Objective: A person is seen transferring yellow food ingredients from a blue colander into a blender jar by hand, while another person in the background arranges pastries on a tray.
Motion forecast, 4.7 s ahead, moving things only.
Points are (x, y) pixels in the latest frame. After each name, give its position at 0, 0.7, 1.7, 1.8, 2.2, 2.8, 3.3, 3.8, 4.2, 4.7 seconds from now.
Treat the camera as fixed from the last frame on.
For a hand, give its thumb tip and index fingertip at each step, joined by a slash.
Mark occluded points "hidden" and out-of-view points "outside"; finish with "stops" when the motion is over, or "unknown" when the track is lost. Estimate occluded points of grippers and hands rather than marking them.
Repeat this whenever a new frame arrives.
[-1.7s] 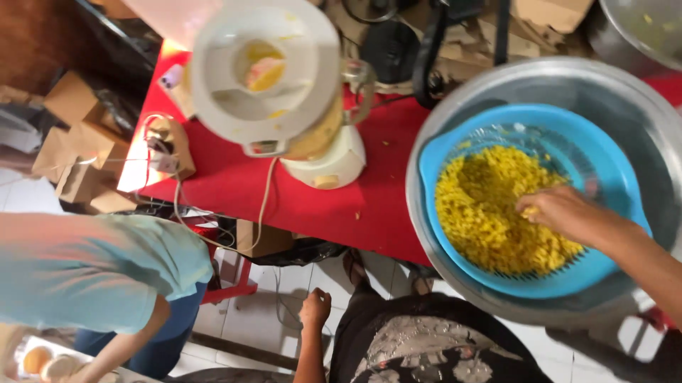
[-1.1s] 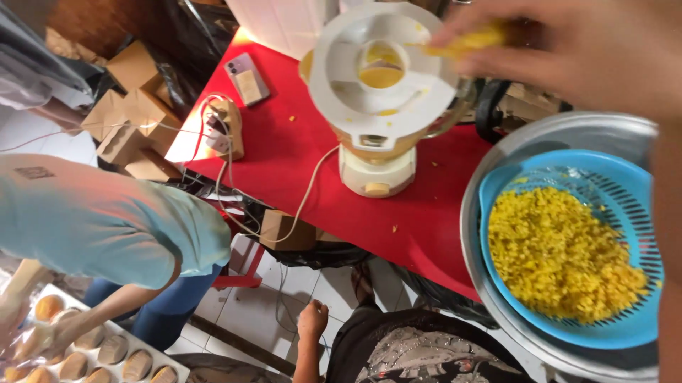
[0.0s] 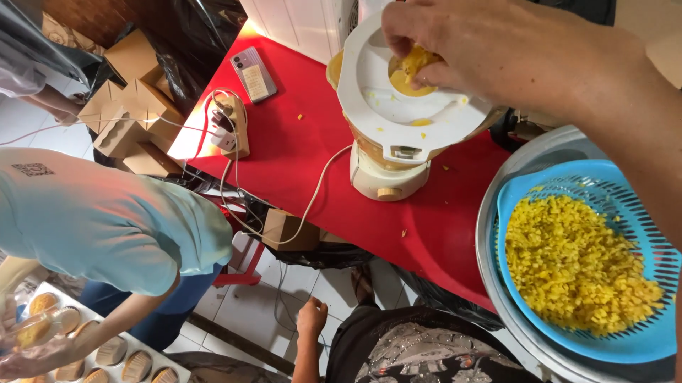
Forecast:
left hand: (323, 305)/(321, 308) (323, 305)/(321, 310) (334, 308)/(330, 311) (337, 310)/(333, 315) (349, 313)/(345, 314) (360, 336)/(353, 337) (371, 325)/(366, 327) (358, 325)/(354, 328) (350, 311)/(345, 314) (340, 305)/(337, 308)
right hand: (418, 78)/(411, 61) (398, 77)/(446, 87) (487, 102)/(472, 101) (550, 173)/(532, 159) (540, 208)/(537, 201) (581, 275)/(564, 262) (578, 271)/(578, 273) (598, 292)/(566, 273) (592, 276)/(572, 268) (594, 254)/(581, 247)

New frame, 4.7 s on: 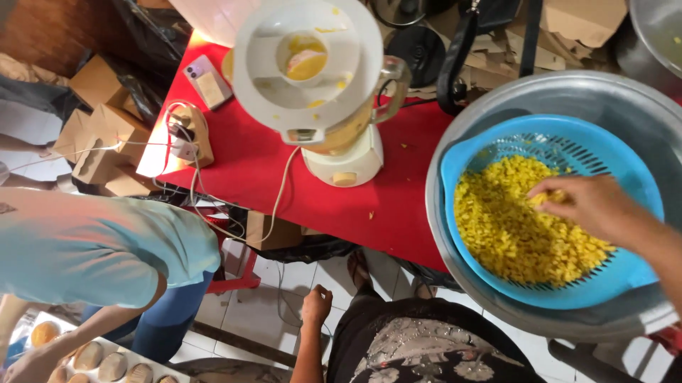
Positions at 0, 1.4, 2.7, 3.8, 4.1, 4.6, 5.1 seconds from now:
handful of chopped yellow food: (548, 198) (304, 56) hidden hidden hidden hidden hidden
left hand: (328, 294)/(325, 297) (309, 294)/(309, 299) (316, 302)/(316, 306) (332, 311)/(330, 314) (347, 306)/(344, 309) (353, 327)/(350, 331) (357, 323)/(355, 328)
right hand: (539, 207)/(529, 202) (311, 66)/(299, 50) (306, 36)/(304, 44) (518, 169)/(510, 155) (467, 235)/(467, 224) (547, 266)/(538, 267) (510, 200)/(511, 200)

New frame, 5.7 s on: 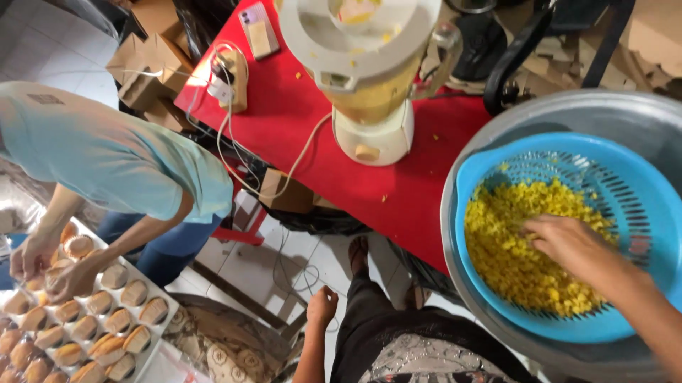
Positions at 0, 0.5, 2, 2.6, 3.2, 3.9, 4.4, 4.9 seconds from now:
left hand: (334, 295)/(331, 298) (314, 280)/(312, 284) (310, 267)/(309, 273) (309, 266)/(309, 272) (308, 267)/(307, 272) (315, 275)/(312, 278) (333, 278)/(330, 281) (332, 290)/(329, 293)
right hand: (538, 247)/(524, 233) (538, 164)/(516, 140) outside/(370, 22) outside outside (547, 196)/(544, 193) (520, 252)/(519, 242) (548, 281)/(529, 257)

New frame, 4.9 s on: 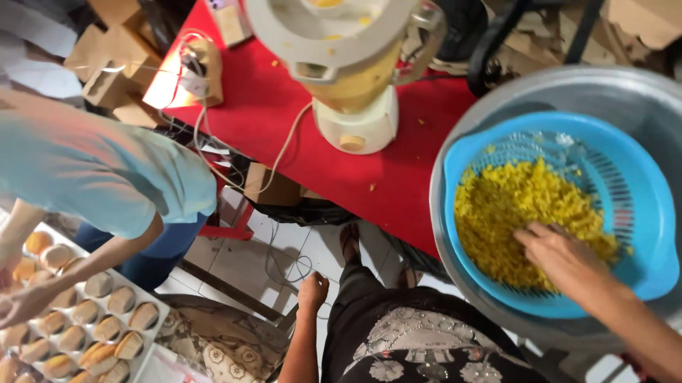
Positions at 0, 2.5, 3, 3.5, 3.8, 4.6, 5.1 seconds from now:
left hand: (325, 279)/(322, 282) (298, 273)/(298, 275) (294, 272)/(295, 276) (299, 275)/(300, 278) (304, 278)/(305, 280) (327, 280)/(325, 284) (324, 287)/(321, 292)

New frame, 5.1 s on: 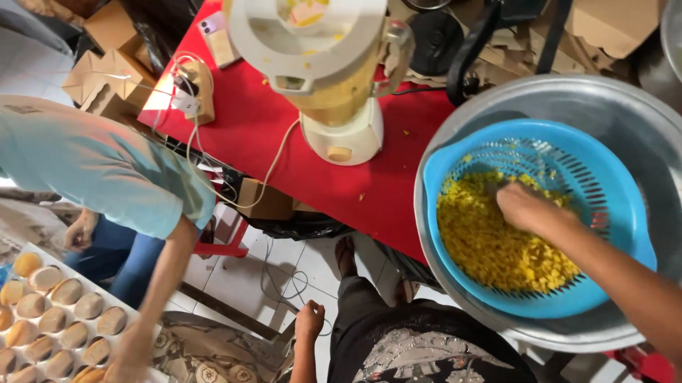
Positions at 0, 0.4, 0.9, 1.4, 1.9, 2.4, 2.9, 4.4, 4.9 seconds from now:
handful of chopped yellow food: hidden hidden hidden hidden hidden hidden hidden (514, 189) (516, 150)
left hand: (321, 305)/(318, 310) (315, 289)/(313, 293) (307, 272)/(305, 275) (304, 269)/(301, 273) (302, 267)/(298, 269) (316, 265)/(313, 268) (301, 282)/(298, 285) (302, 277)/(300, 281) (303, 276)/(300, 280)
right hand: (517, 208)/(502, 200) (493, 219)/(499, 226) (490, 212)/(493, 220) (511, 198)/(502, 198) (521, 196)/(505, 197) (503, 190)/(500, 189) (522, 186)/(515, 190) (503, 198)/(495, 194) (503, 166)/(489, 150)

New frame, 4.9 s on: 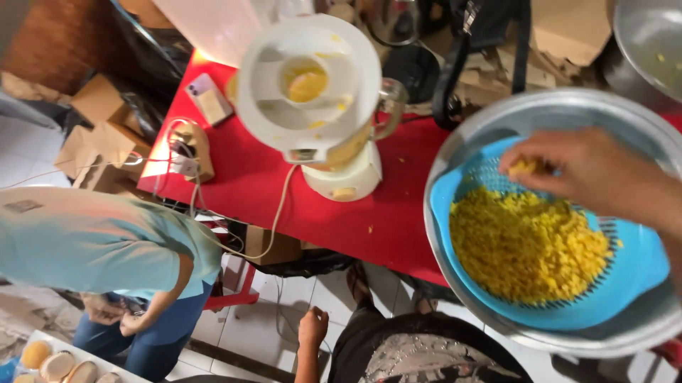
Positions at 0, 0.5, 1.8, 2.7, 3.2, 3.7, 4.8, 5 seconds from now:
handful of chopped yellow food: (526, 168) (301, 59) hidden hidden hidden hidden hidden hidden
handful of chopped yellow food: hidden hidden hidden hidden (530, 216) (546, 213) (293, 86) (289, 91)
left hand: (324, 313)/(322, 317) (319, 316)/(317, 321) (335, 320)/(332, 323) (346, 330)/(342, 333) (339, 318)/(336, 322) (324, 313)/(321, 317) (313, 309)/(313, 313) (312, 301)/(312, 306)
right hand: (516, 184)/(500, 171) (299, 80)/(296, 74) (497, 169)/(500, 169) (508, 240)/(511, 240) (528, 225)/(516, 222) (538, 217)/(532, 221) (306, 70)/(306, 86) (303, 73)/(314, 88)

